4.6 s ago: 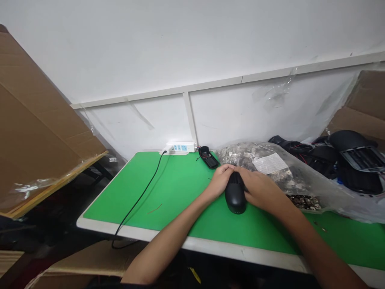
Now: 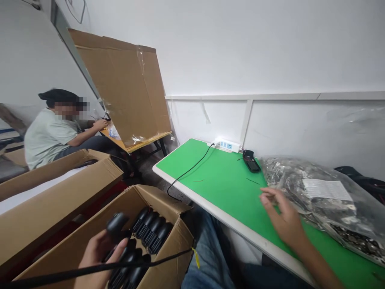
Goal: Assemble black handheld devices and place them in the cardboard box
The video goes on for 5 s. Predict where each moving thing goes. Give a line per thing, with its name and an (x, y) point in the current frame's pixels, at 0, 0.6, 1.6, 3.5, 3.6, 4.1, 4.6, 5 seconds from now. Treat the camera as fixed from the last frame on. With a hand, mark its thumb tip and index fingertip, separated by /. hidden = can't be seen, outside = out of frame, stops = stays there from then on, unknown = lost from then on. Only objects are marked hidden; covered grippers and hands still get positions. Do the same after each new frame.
black handheld device shell: hidden (316, 199) outside outside stops
black device shell with open battery compartment: (251, 161) (251, 161) (250, 153) (269, 160) (269, 161) (272, 160) (278, 165) (281, 163)
small black plastic piece: hidden hidden hidden (339, 239) (341, 240) (348, 245) (361, 248) (354, 249)
right hand: (261, 198)/(259, 191) (316, 221)/(308, 207) outside (332, 237)/(333, 225) (334, 238)/(332, 225) (338, 238)/(337, 230) (349, 233)/(341, 227) (338, 234)/(343, 235)

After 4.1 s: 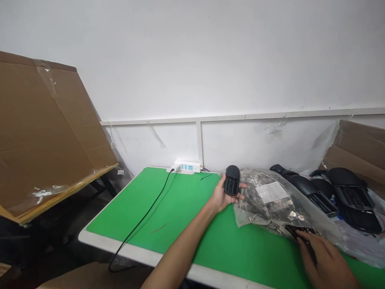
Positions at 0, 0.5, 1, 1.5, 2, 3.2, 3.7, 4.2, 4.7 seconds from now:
black device shell with open battery compartment: (232, 181) (238, 184) (238, 183) (239, 185) (247, 188) stops
small black plastic piece: (307, 246) (315, 246) (311, 248) (318, 253) (320, 254) (322, 256) stops
left hand: (226, 173)/(242, 181) (231, 175)/(249, 182) (230, 175)/(249, 179) (234, 176)/(250, 182) (244, 183)/(242, 189) stops
right hand: (299, 243)/(295, 232) (304, 236)/(296, 229) (297, 239)/(300, 235) (306, 245)/(308, 242) (305, 244)/(308, 238) (305, 242)/(308, 240) (304, 245)/(306, 238) (305, 246)/(305, 238) (304, 247)/(305, 241)

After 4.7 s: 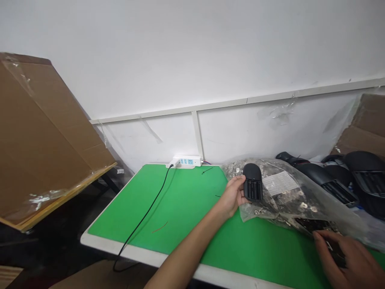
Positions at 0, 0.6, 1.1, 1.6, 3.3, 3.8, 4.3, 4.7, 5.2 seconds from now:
black device shell with open battery compartment: (253, 182) (252, 182) (254, 184) (255, 184) (256, 186) (256, 185) (259, 185) (242, 172) (247, 172)
small black plastic piece: (335, 252) (333, 252) (332, 253) (332, 252) hidden hidden hidden hidden (268, 193)
left hand: (247, 177)/(244, 180) (247, 177)/(244, 181) (250, 178)/(246, 182) (250, 177)/(245, 182) (251, 178)/(248, 184) (252, 178)/(248, 183) (259, 188)/(253, 182) (247, 180)/(240, 170) (252, 184)/(245, 175)

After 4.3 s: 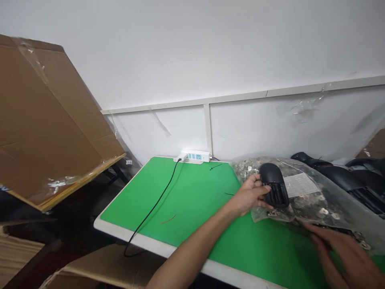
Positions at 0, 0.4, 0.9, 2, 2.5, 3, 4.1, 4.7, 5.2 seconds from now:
black device shell with open battery compartment: (274, 185) (256, 170) (261, 171) (261, 173) (259, 173) (261, 170) (264, 173) stops
small black plastic piece: hidden hidden (284, 194) (282, 198) (278, 198) (274, 197) (277, 203) (277, 204) (280, 200)
left hand: (275, 189)/(266, 181) (262, 179)/(252, 167) (267, 184)/(258, 173) (271, 189)/(261, 173) (267, 190)/(260, 172) (267, 190)/(260, 167) (267, 190)/(263, 171) (270, 191)/(265, 172) (273, 192)/(265, 175)
right hand: (309, 236)/(302, 222) (270, 184)/(269, 184) (268, 188)/(266, 188) (270, 192)/(267, 188) (271, 195)/(267, 194) (267, 196)/(265, 186) (269, 196)/(263, 194) (268, 196)/(262, 194) (270, 194)/(263, 191)

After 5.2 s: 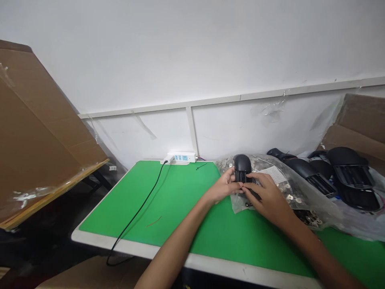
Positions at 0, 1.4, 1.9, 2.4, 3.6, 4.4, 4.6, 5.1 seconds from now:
left hand: (248, 185)/(244, 171) (249, 190)/(244, 172) (250, 189)/(245, 172) (251, 190)/(245, 173) (251, 189)/(245, 171) (252, 191)/(245, 171) (253, 193)/(245, 171) (252, 189)/(245, 172)
right hand: (246, 187)/(242, 186) (245, 189)/(249, 184) (247, 189)/(245, 184) stops

